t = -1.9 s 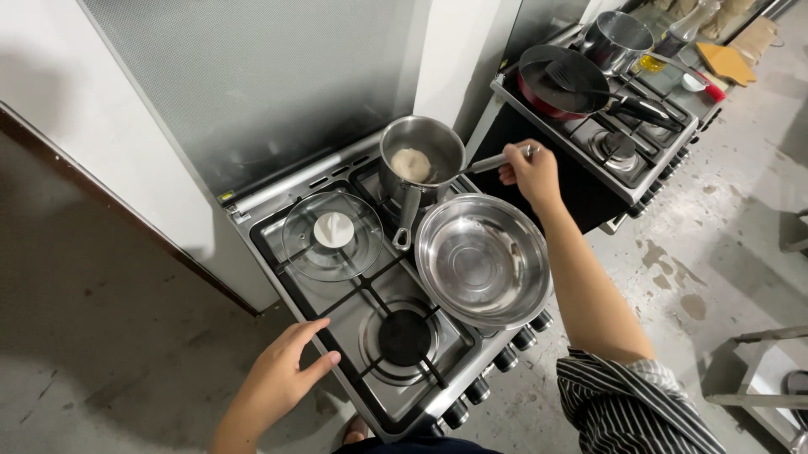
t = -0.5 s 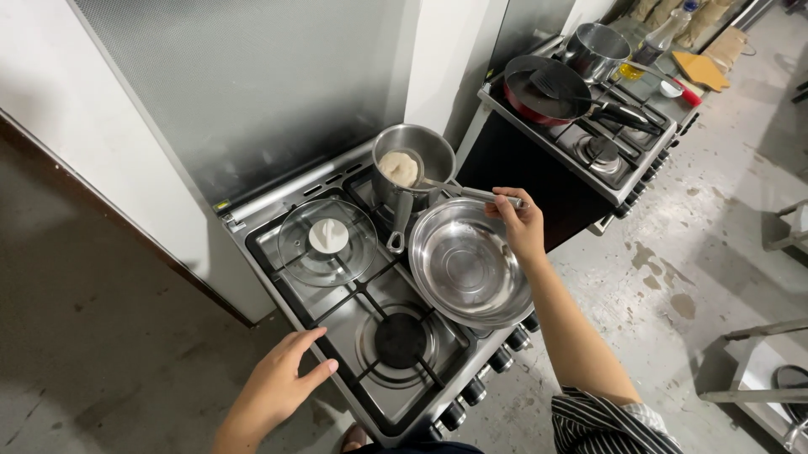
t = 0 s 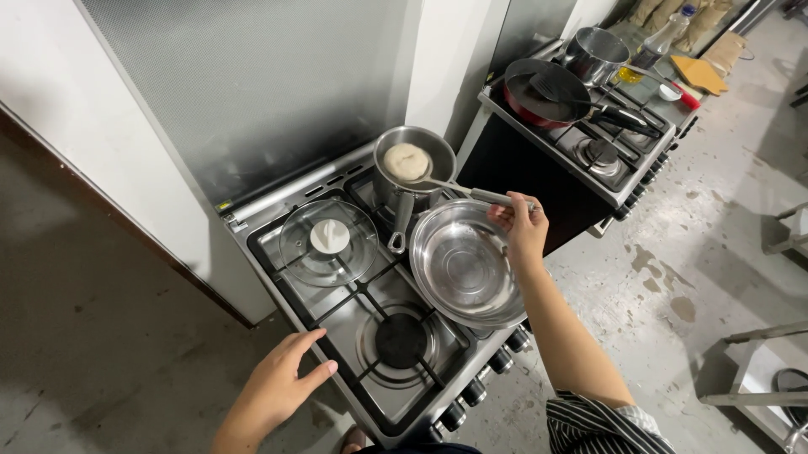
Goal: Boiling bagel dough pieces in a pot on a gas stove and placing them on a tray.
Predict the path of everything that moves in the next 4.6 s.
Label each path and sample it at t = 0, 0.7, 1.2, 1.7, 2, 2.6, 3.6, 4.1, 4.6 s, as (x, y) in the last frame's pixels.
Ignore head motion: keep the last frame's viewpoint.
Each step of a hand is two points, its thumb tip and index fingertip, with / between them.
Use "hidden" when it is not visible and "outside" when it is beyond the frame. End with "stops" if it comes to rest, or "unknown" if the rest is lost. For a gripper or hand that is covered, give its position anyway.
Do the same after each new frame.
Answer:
metal mesh skimmer: (460, 189) (479, 169) (471, 182) (474, 175) (473, 174) (466, 191) (490, 201) (769, 383) outside
pale bagel dough ring: (405, 160) (428, 125) (418, 152) (422, 141) (421, 141) (413, 163) (436, 155) (711, 281) outside
left hand: (333, 360)/(321, 332) (335, 358)/(321, 330) (336, 359)/(322, 329) (333, 361)/(319, 332) (333, 361)/(319, 331) (336, 359)/(321, 329) (319, 320)/(318, 297) (321, 252)/(329, 237) unknown
right hand: (518, 195)/(510, 194) (540, 190)/(530, 189) (525, 191)/(517, 190) (530, 190)/(522, 189) (528, 189)/(519, 187) (515, 205)/(508, 204) (559, 227)/(548, 224) outside outside

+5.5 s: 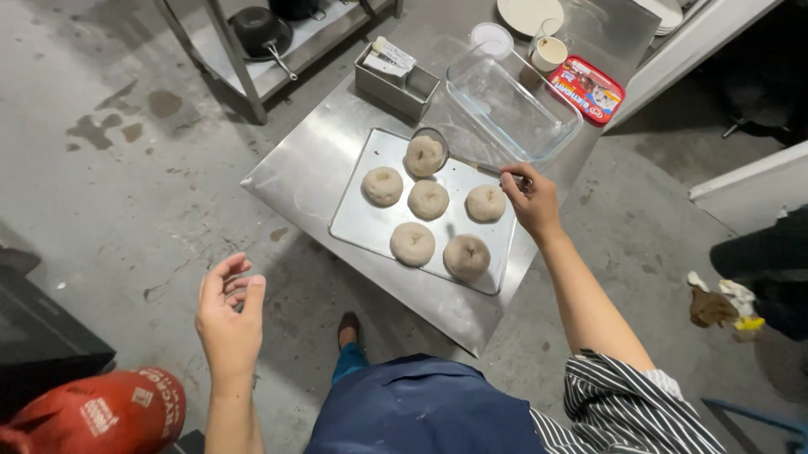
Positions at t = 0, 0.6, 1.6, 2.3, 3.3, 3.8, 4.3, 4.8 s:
metal mesh skimmer: (470, 163) (509, 172) (526, 174) (545, 166) (460, 239) (367, 247) (114, 404) outside
pale bagel dough ring: (423, 155) (452, 158) (452, 156) (452, 156) (452, 156) (452, 156) (452, 156) hidden
pale bagel dough ring: (381, 187) (381, 187) (415, 206) (418, 209) (391, 201) (260, 243) outside hidden
left hand: (258, 281)/(239, 260) (342, 200)/(336, 181) (418, 200)/(409, 176) (418, 200)/(411, 191) (395, 215)/(386, 189) (213, 260)/(185, 234) outside outside
right hand: (504, 177)/(502, 172) (559, 188)/(554, 184) (558, 217)/(560, 208) (599, 197)/(596, 193) (529, 262)/(518, 256) (450, 238)/(435, 236) (183, 326)/(176, 333) outside

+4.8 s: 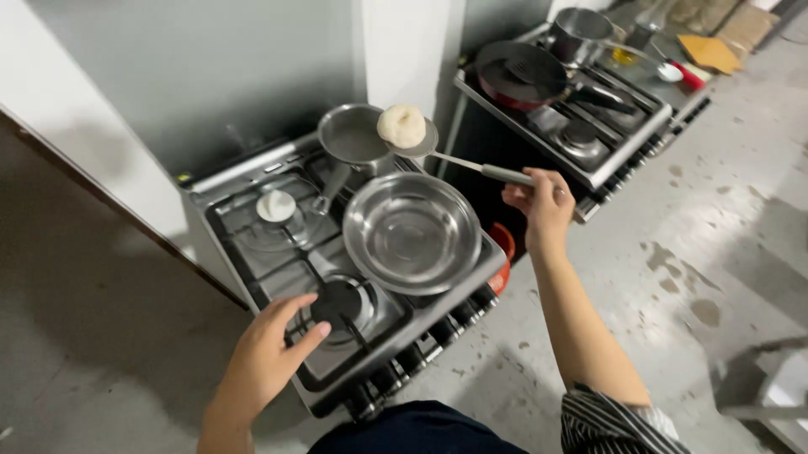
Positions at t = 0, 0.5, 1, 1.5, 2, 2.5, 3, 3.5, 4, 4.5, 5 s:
metal mesh skimmer: (467, 164) (399, 134) (404, 99) (413, 129) (415, 129) (418, 132) (416, 107) (422, 112) (423, 108) (411, 111) (405, 133)
pale bagel dough ring: (401, 126) (354, 132) (396, 99) (396, 99) (396, 99) (396, 99) (396, 99) (396, 99) (396, 99) (396, 99) (368, 133)
left hand: (328, 325)/(314, 296) (294, 339)/(272, 326) (315, 327)/(286, 317) (315, 327)/(288, 317) (315, 326)/(287, 316) (319, 323)/(292, 314) (319, 322)/(292, 313) (318, 321)/(292, 313) (315, 326)/(290, 317) (315, 331)/(290, 323) (313, 340)/(286, 328)
right hand: (541, 174)/(529, 174) (425, 100)/(425, 109) (431, 89)/(433, 89) (450, 102)/(448, 112) (450, 106)/(447, 116) (449, 112)/(448, 120) (454, 108)/(452, 108) (460, 111)/(458, 112) (455, 114)/(455, 112) (433, 123)/(434, 118) (430, 105)/(435, 107)

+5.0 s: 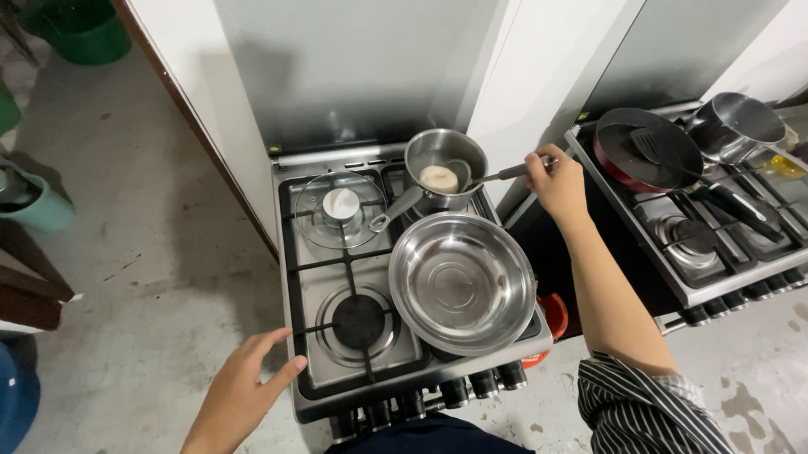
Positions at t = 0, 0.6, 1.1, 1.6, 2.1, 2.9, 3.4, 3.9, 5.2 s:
metal mesh skimmer: (487, 178) (494, 180) (490, 166) (509, 168) (481, 160) (495, 174) (493, 179) (509, 178) (504, 184)
pale bagel dough ring: (438, 179) (441, 167) (476, 158) stops
right hand: (527, 158)/(531, 162) (546, 169)/(537, 174) (513, 207)/(516, 198) (543, 196)/(546, 190) (509, 194)/(512, 186) (518, 218)/(523, 210) (509, 223)/(514, 215) (523, 221)/(529, 213) (534, 215)/(536, 211)

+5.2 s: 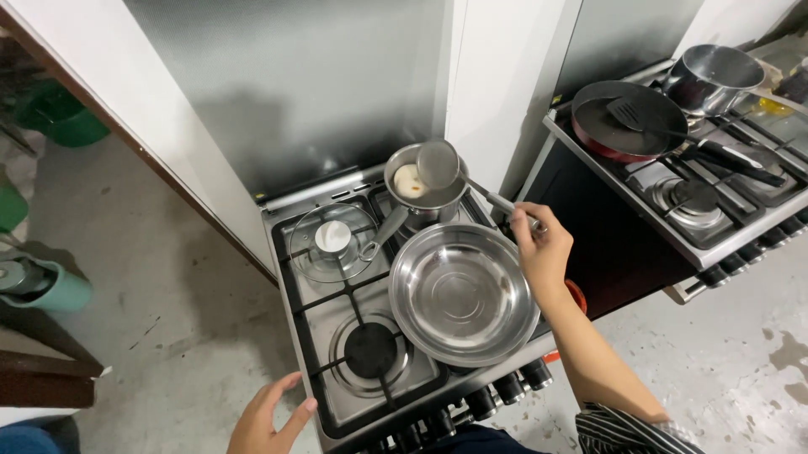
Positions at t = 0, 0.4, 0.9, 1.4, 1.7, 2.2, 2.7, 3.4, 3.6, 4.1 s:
metal mesh skimmer: (477, 188) (465, 197) (457, 204) (470, 199) (477, 191) (466, 192) (474, 197) (466, 196) (466, 189) (472, 192)
right hand: (513, 212)/(515, 207) (512, 197)/(508, 200) (488, 205)/(495, 208) (499, 194)/(503, 195) (507, 191)/(512, 191) (488, 215)/(493, 203) (494, 222)/(498, 210) (482, 227)/(486, 215) (484, 222)/(490, 211) (485, 216)/(489, 209)

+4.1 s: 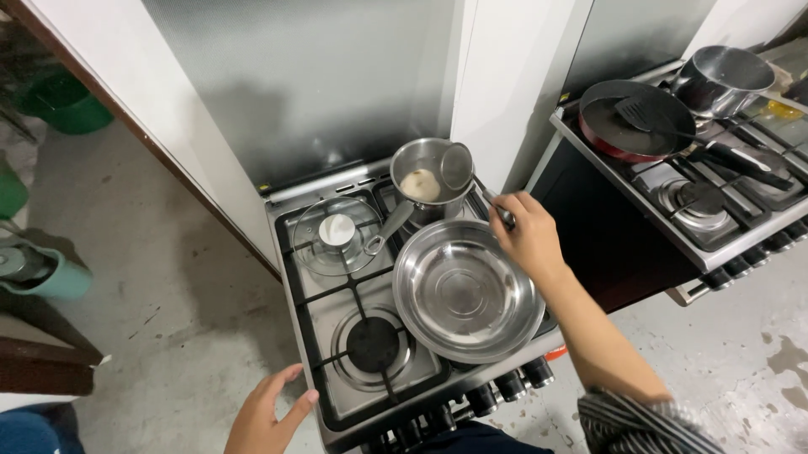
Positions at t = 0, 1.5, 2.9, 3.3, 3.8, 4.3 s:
metal mesh skimmer: (480, 185) (464, 168) (474, 179) (479, 179) (472, 158) (476, 170)
right hand: (493, 210)/(496, 203) (486, 203)/(486, 193) (497, 206)/(501, 195) (509, 198)/(508, 185) (498, 196)/(496, 182) (493, 203)/(489, 189)

